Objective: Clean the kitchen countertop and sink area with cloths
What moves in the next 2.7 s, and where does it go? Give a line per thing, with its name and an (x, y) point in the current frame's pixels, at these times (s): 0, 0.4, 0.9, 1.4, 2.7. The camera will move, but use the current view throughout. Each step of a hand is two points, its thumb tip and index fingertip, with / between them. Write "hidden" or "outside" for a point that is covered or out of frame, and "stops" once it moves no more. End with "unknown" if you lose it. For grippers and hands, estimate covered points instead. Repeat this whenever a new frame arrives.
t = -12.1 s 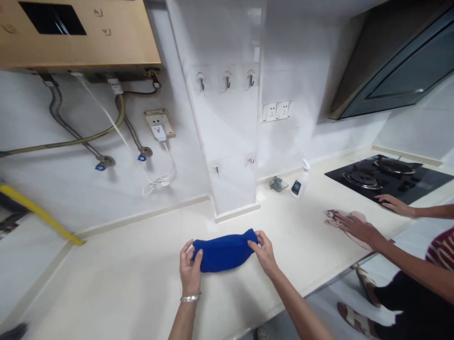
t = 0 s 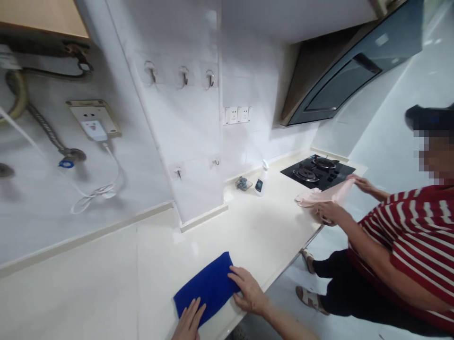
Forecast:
blue cloth: (206, 289) (208, 278) (214, 277) stops
left hand: (191, 328)/(206, 304) (186, 292)/(189, 280) (193, 291)/(189, 276) (200, 298)/(201, 292) (191, 278)/(187, 280)
right hand: (239, 295)/(228, 275) (231, 264)/(228, 261) (242, 253)/(237, 246) (241, 273)/(234, 268) (227, 250)/(228, 244)

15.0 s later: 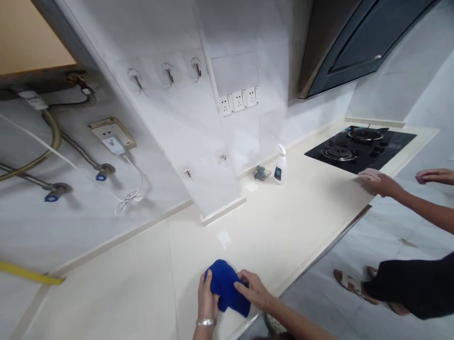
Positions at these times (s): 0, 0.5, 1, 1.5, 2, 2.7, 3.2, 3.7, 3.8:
blue cloth: (227, 286) (223, 268) (238, 271) (238, 270) (235, 266) (217, 236) (239, 268) stops
left hand: (211, 269)/(212, 269) (205, 260)/(210, 257) (202, 294)/(199, 287) (217, 292)/(217, 283) (212, 266)/(213, 267) (193, 244)/(195, 241) (206, 275)/(211, 272) (214, 262)/(215, 258) (215, 263)/(214, 262)
right hand: (236, 279)/(239, 284) (244, 246)/(233, 252) (268, 265)/(266, 253) (266, 278)/(258, 264) (258, 268)/(253, 253) (246, 223)/(238, 219) (256, 246)/(251, 240) (244, 243)/(239, 238) (245, 244)/(240, 242)

